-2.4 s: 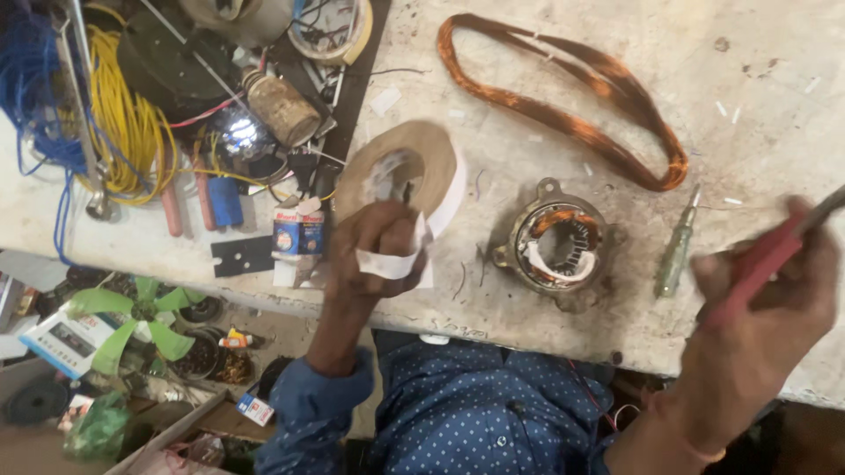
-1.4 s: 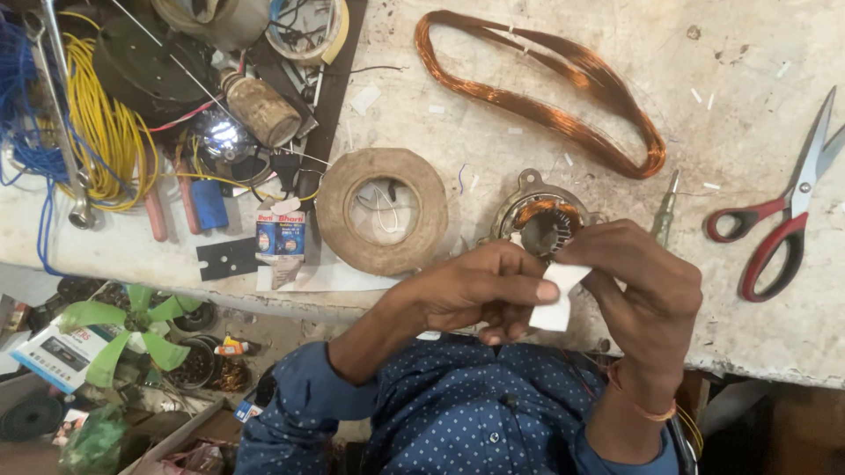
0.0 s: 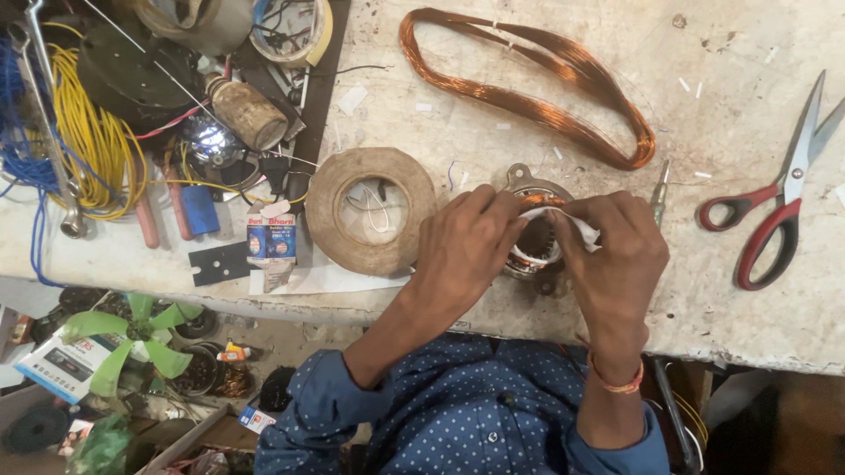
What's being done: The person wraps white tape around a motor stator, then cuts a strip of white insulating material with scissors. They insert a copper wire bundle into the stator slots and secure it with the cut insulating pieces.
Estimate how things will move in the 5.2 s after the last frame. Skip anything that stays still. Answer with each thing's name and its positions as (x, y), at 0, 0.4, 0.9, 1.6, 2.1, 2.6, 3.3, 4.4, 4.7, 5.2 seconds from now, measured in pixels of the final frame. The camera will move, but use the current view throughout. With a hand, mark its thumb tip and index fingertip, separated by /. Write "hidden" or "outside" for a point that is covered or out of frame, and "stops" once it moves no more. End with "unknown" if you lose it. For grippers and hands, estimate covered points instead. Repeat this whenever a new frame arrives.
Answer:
left hand: (520, 221)/(515, 207) (518, 218)/(504, 189) (513, 221)/(522, 180) (525, 204)/(521, 185) (526, 204)/(536, 181) (531, 195)/(533, 180) (528, 206)/(544, 182) (522, 221)/(514, 174) (520, 220)/(519, 174) (536, 203)/(536, 184)
right hand: (554, 215)/(569, 210) (551, 210)/(566, 209) (549, 209)/(566, 209) (560, 207)/(567, 204) (569, 216)/(578, 205) (566, 215)/(581, 177) (576, 216)/(572, 191) (574, 220)/(583, 217) (578, 218)/(587, 216) (561, 215)/(580, 193)

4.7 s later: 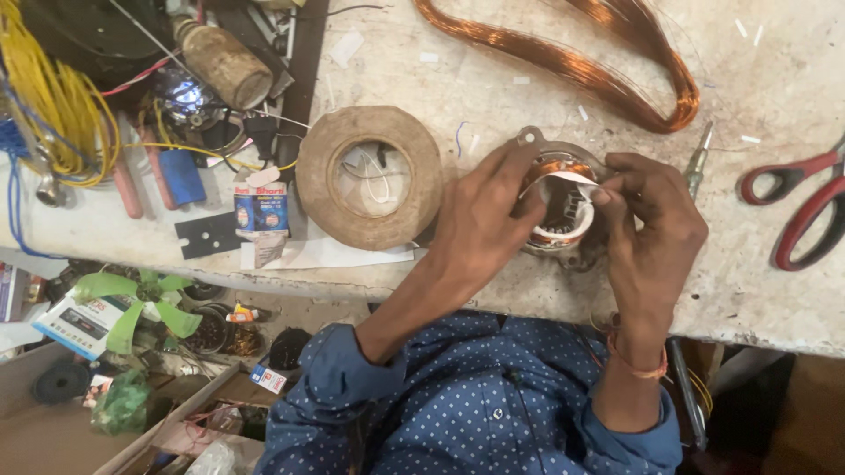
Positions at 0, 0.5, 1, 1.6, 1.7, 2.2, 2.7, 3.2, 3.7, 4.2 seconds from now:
motor stator in metal housing: (557, 201) (558, 200) (557, 200) (557, 199) (557, 199) (565, 197) (575, 213) (578, 227) (562, 224) (562, 227)
left hand: (535, 189)/(536, 136) (554, 170)/(555, 148) (545, 168)/(554, 146) (542, 180)/(542, 157) (542, 170)/(540, 155) (538, 189)/(546, 164) (549, 174)/(547, 142) (556, 192)/(567, 144) (560, 187)/(556, 176) (578, 187)/(567, 189)
right hand: (600, 187)/(610, 185) (581, 184)/(605, 159) (581, 160)/(586, 160) (578, 154)/(583, 146) (586, 150)/(587, 144) (603, 191)/(614, 187) (612, 212)/(609, 154) (595, 199)/(597, 156) (607, 197)/(604, 156) (599, 188)/(608, 167)

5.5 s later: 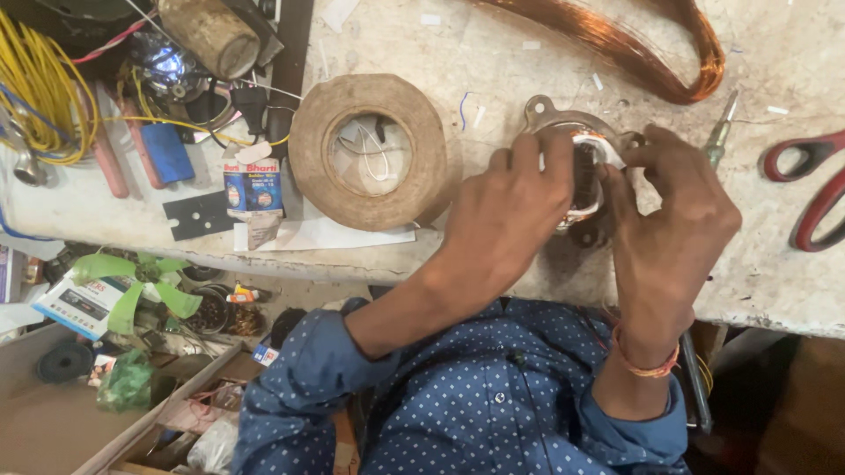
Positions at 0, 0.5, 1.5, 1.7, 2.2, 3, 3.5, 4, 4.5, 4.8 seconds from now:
motor stator in metal housing: (578, 172) (588, 173) (562, 202) (562, 198) (574, 176) (574, 174) (585, 183) (575, 187) (571, 185) (567, 205)
left hand: (544, 163)/(544, 139) (556, 163)/(549, 129) (579, 154)/(568, 142) (577, 132)/(578, 113) (551, 148)/(553, 109) (528, 170)/(540, 135) (554, 160)/(553, 121) (541, 151)/(553, 96) (541, 149)/(552, 94) (558, 150)/(562, 115)
right hand: (608, 167)/(631, 149) (613, 172)/(627, 162) (619, 165)/(608, 132) (619, 150)/(604, 125) (613, 152)/(614, 122) (611, 166)/(617, 166) (615, 168)/(619, 160) (594, 150)/(598, 118) (592, 144)/(597, 121) (591, 165)/(602, 120)

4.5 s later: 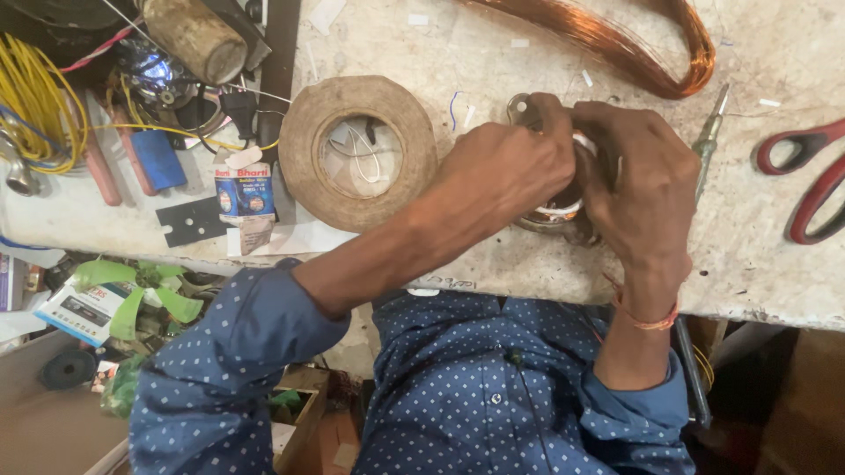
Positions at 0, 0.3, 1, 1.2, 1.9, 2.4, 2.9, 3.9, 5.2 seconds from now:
strip of white tape: (584, 140) hidden hidden hidden (576, 140) (542, 146) (520, 140) hidden (555, 151)
motor stator in metal housing: (565, 182) (561, 202) (563, 205) (561, 202) (562, 171) (530, 174) (513, 171) (532, 183) (559, 194)
left hand: (534, 147)/(543, 92) (551, 148)/(554, 113) (558, 150)/(554, 122) (555, 141)/(553, 111) (514, 187)/(515, 165) (505, 173)/(485, 172) (492, 166)/(460, 170) (501, 176)/(531, 119) (528, 236)/(536, 224)
right hand: (585, 141)/(588, 117) (585, 162)/(594, 117) (591, 156)/(597, 115) (591, 150)/(591, 110) (599, 165)/(614, 160) (556, 171)/(579, 169) (539, 161)/(568, 160) (561, 167)/(552, 122) (646, 189)/(650, 178)

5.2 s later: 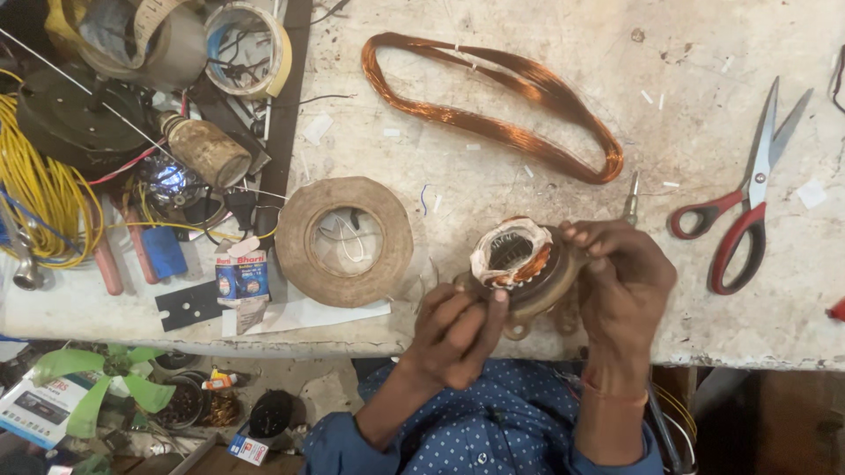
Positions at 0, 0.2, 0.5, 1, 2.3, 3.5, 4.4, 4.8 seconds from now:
strip of white tape: (512, 228) (494, 247) (497, 252) (498, 259) (510, 274) (524, 285) (533, 305) (533, 308)
motor stator in metal housing: (520, 264) (530, 261) (536, 263) (537, 264) (545, 267) (555, 267) (549, 270) (548, 272)
left hand: (498, 302)/(503, 291) (522, 311)/(522, 297) (497, 310)/(480, 278) (294, 224)/(309, 220) (463, 340)/(483, 316) (273, 373)/(266, 337) (514, 267)/(502, 259) (516, 270)/(498, 270)
right hand: (589, 257)/(591, 247) (592, 245)/(593, 230) (599, 246)/(599, 221) (601, 243)/(598, 217) (607, 237)/(603, 214) (623, 230)/(610, 211) (597, 271)/(606, 257) (595, 275)/(607, 261)

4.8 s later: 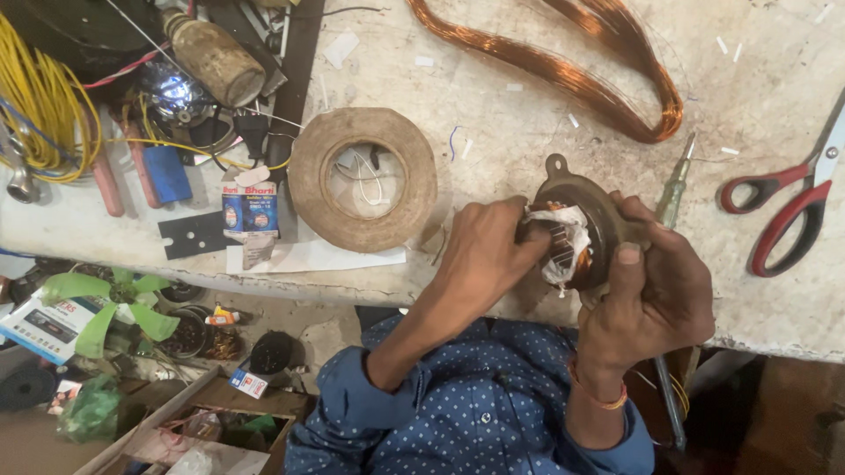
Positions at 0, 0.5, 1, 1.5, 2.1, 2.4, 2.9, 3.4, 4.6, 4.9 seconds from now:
large brown-sided roll of white tape: (363, 178) (363, 178) (363, 178) (363, 178) (363, 178) (363, 178) (408, 175) (549, 195) stops
strip of white tape: (554, 272) (552, 269) (551, 275) (556, 266) (539, 254) (524, 242) (581, 255) (573, 231) (555, 213) (554, 214)
motor stator in metal housing: (576, 235) (577, 233) (574, 235) (581, 226) (564, 223) (559, 225) (622, 237) (625, 214) (598, 197) (597, 197)
left hand: (539, 231)/(519, 230) (531, 237)/(530, 234) (536, 229)/(529, 224) (529, 219)/(534, 175) (515, 214)/(528, 165) (483, 205)/(451, 171) (459, 245)/(442, 207) (528, 253)/(538, 223) (365, 121)/(363, 128) (342, 74)/(332, 82)
right hand: (630, 242)/(647, 228) (635, 242)/(660, 223) (623, 246)/(647, 226) (631, 222)/(656, 200) (604, 223)/(630, 185) (611, 227)/(596, 205) (683, 258)/(661, 238) (657, 261)/(680, 219) (599, 231)/(642, 191) (610, 239)/(661, 188)

